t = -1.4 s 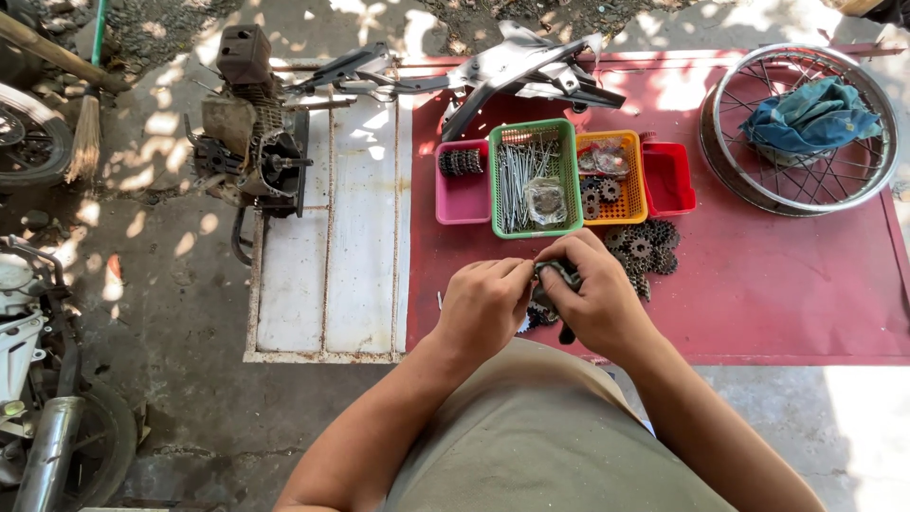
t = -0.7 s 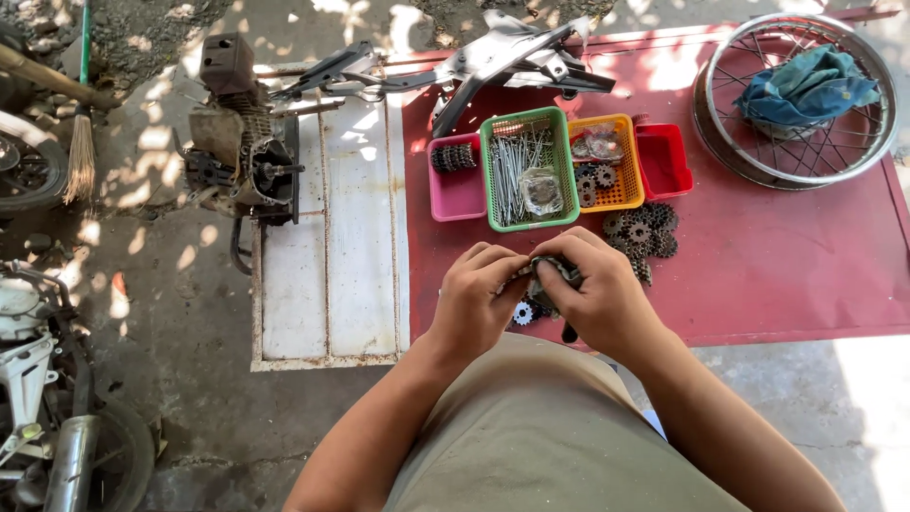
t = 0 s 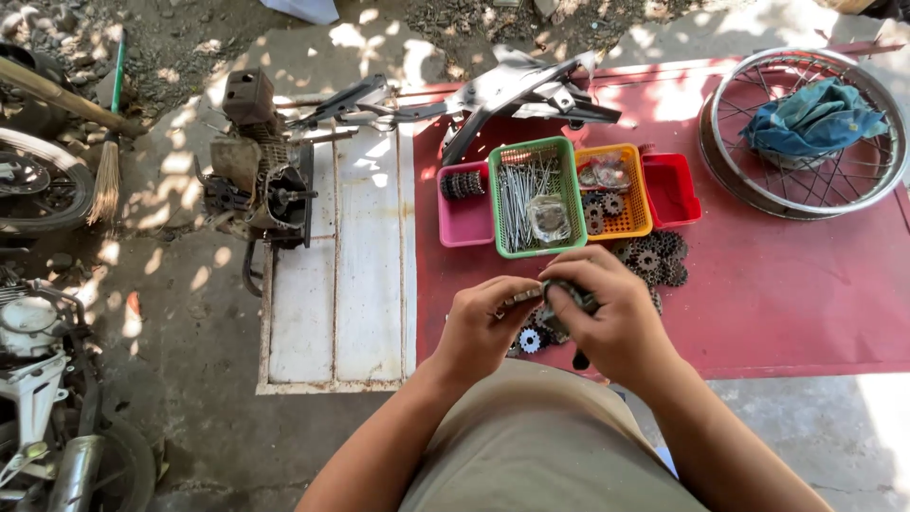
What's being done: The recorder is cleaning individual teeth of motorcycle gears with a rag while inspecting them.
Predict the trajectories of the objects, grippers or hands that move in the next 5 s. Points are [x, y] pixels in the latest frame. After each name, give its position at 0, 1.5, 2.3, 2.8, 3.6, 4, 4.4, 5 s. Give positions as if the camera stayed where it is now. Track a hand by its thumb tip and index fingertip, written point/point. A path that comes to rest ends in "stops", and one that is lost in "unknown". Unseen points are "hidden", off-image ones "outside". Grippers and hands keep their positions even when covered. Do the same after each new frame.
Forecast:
small metal sprocket: [522, 299] [533, 306] [520, 301] [532, 292] [520, 293] [527, 298] [542, 289] [535, 292]
grey-green rag: [572, 309] [573, 316] [567, 313] [572, 298] [572, 300] [565, 310] [581, 292] [555, 307]
left hand: [538, 301]/[547, 290] [532, 314]/[540, 294] [527, 300]/[532, 294] [528, 302]/[530, 292] [530, 297]/[537, 288] [526, 299]/[535, 288] [531, 294]/[537, 288] [528, 295]/[530, 299]
right hand: [549, 291]/[541, 278] [556, 301]/[549, 286] [543, 302]/[534, 284] [563, 276]/[550, 264] [581, 272]/[552, 259] [549, 296]/[538, 284] [571, 272]/[560, 264] [546, 288]/[537, 279]

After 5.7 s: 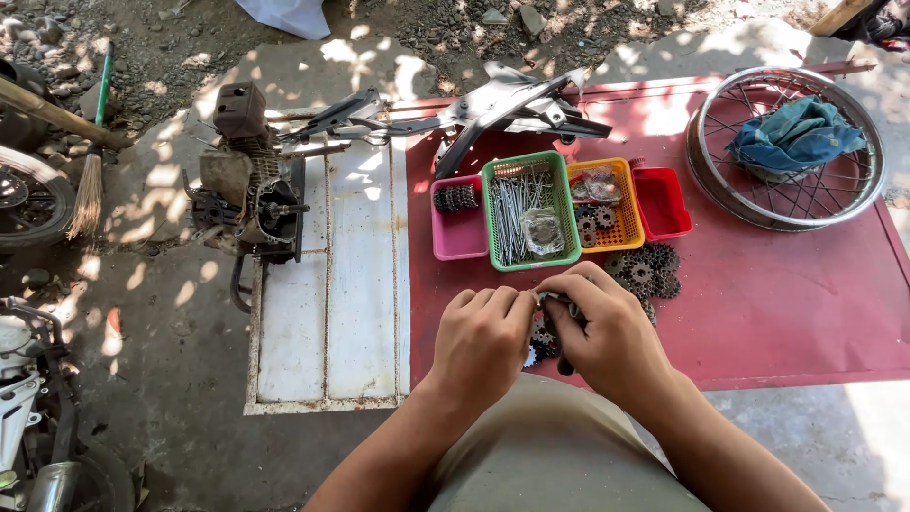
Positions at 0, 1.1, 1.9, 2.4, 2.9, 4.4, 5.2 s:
small metal sprocket: [536, 300] [523, 315] [528, 313] [539, 321] [527, 312] [498, 326] [491, 331]
grey-green rag: [560, 319] [556, 318] [568, 326] [565, 325] [573, 318] [543, 340] [536, 338]
left hand: [526, 305]/[530, 303] [532, 317]/[537, 310] [538, 318]/[545, 307] [532, 330]/[538, 315] [537, 326]/[531, 305] [510, 335]/[513, 322] [497, 341]/[500, 324]
right hand: [552, 300]/[539, 292] [550, 297]/[535, 290] [550, 306]/[540, 293] [553, 311]/[539, 302] [563, 303]/[553, 293] [531, 327]/[520, 310] [521, 322]/[516, 312]

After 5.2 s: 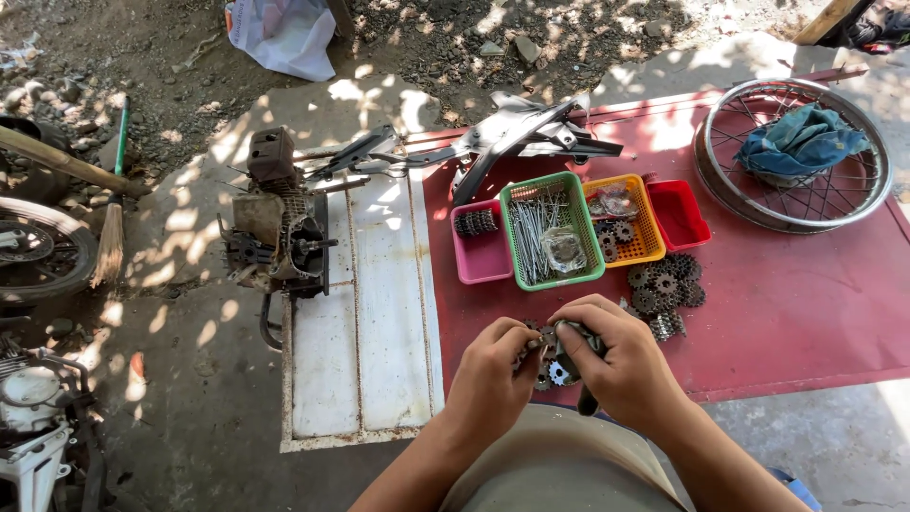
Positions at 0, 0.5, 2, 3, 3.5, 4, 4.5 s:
small metal sprocket: [530, 347] [567, 344] [573, 329] [556, 333] [556, 335] [566, 335] [568, 331]
grey-green rag: [577, 351] [596, 347] [597, 342] [610, 341] [591, 335] [592, 350] [598, 335]
left hand: [537, 357]/[538, 340] [570, 359]/[573, 343] [567, 349]/[568, 341] [565, 339]/[564, 332] [575, 337]/[574, 328] [566, 341]/[571, 334] [565, 335]/[569, 325]
right hand: [561, 336]/[554, 327] [584, 329]/[576, 327] [583, 326]/[570, 320] [591, 323]/[576, 310] [584, 317]/[567, 309] [584, 331]/[570, 321] [585, 315]/[572, 301]

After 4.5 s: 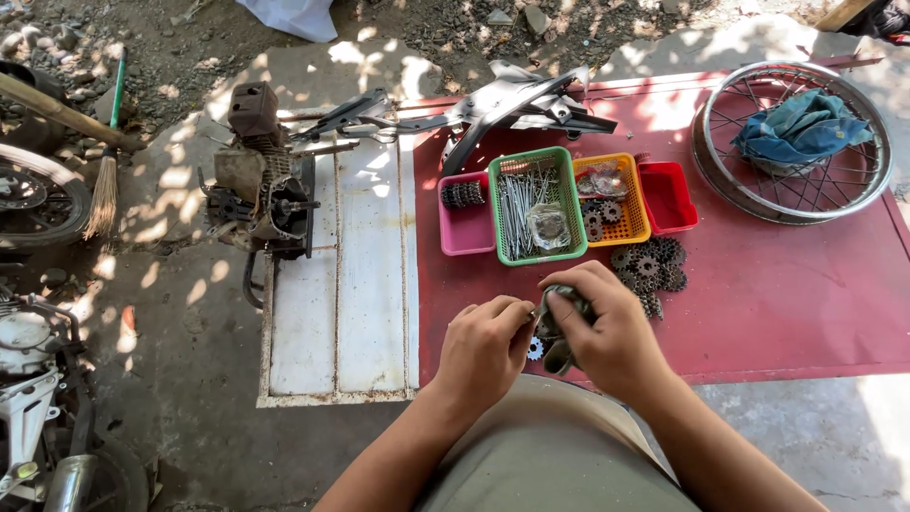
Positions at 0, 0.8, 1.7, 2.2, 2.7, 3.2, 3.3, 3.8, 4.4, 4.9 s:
grey-green rag: [559, 321] [558, 339] [546, 335] [575, 321] [557, 336] [551, 324] [551, 323] [548, 338] [548, 342] [559, 327]
left hand: [529, 319]/[534, 310] [528, 344]/[532, 331] [522, 317]/[530, 312] [535, 314]/[542, 307] [531, 321]/[538, 315] [519, 331]/[527, 312] [525, 327]/[529, 308] [526, 328]/[529, 323] stops
right hand: [548, 300]/[537, 286] [552, 334]/[533, 318] [553, 318]/[532, 301] [580, 300]/[555, 281] [556, 325]/[534, 306] [541, 310]/[536, 309] [544, 304]/[536, 306] [542, 326]/[531, 315] [540, 334]/[525, 316] [545, 321]/[533, 314]

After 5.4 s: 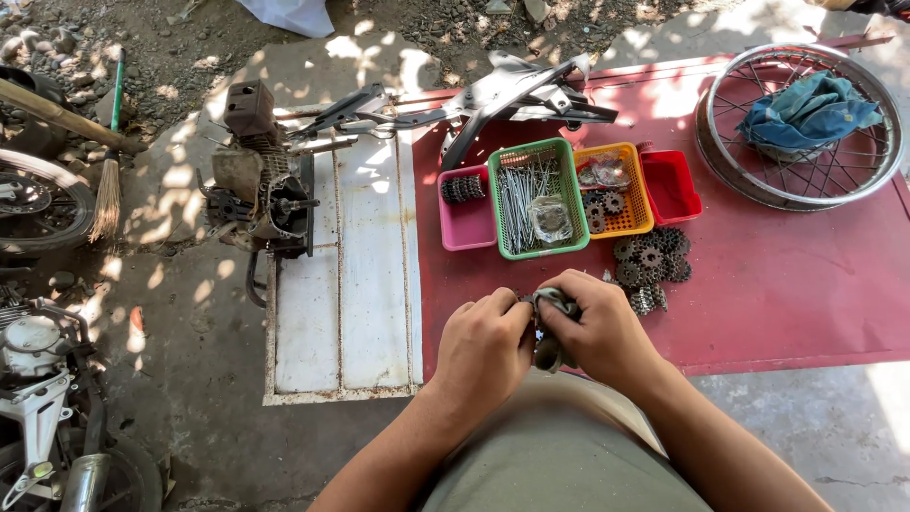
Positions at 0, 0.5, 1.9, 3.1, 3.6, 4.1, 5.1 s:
small metal sprocket: [532, 306] [521, 318] [520, 317] [529, 316] [524, 325] [517, 307] [516, 291]
grey-green rag: [553, 323] [564, 330] [564, 322] [554, 335] [567, 322] [576, 321] [565, 313]
left hand: [527, 328]/[524, 324] [531, 323]/[537, 313] [534, 321]/[541, 313] [530, 323]/[523, 320] [539, 332]/[539, 311] [525, 306]/[527, 303] [538, 313]/[536, 298]
right hand: [541, 312]/[535, 299] [548, 317]/[539, 301] [556, 307]/[541, 296] [545, 326]/[530, 302] [562, 299]/[549, 298] [571, 285]/[552, 271] [569, 307]/[543, 282]

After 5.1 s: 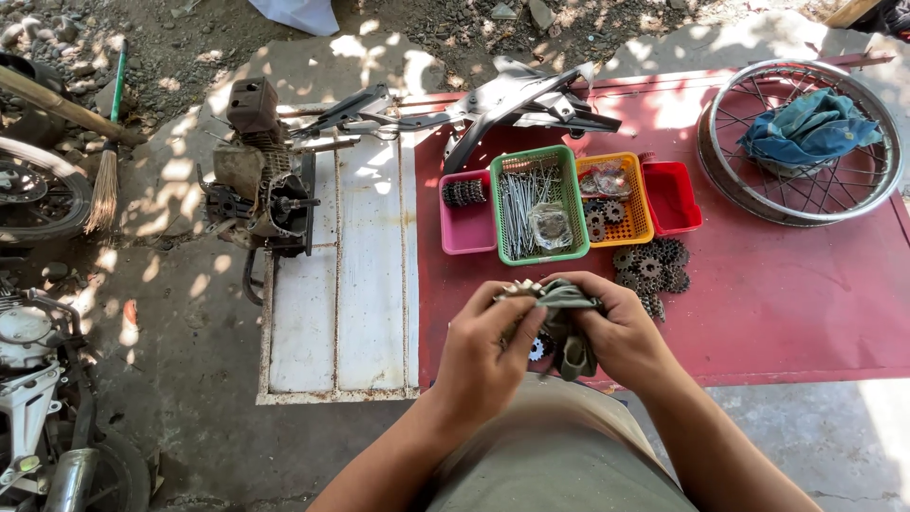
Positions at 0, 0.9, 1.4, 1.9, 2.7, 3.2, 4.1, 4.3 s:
small metal sprocket: [520, 294] [546, 312] [553, 319] [541, 322] [579, 324] [581, 327] [544, 321] [542, 322]
grey-green rag: [567, 317] [585, 317] [592, 322] [568, 341] [608, 333] [622, 331] [576, 336] [574, 332]
left hand: [542, 316]/[540, 301] [554, 340]/[560, 306] [558, 346]/[568, 317] [539, 324]/[544, 277] [564, 341]/[569, 320] [590, 336]/[593, 307] [531, 343]/[542, 305] [530, 341]/[540, 304]
right hand: [572, 311]/[546, 285] [584, 288]/[558, 269] [582, 301]/[569, 270] [572, 347]/[540, 312] [611, 337]/[582, 316] [616, 312]/[590, 319] [589, 341]/[563, 328] [590, 339]/[563, 324]

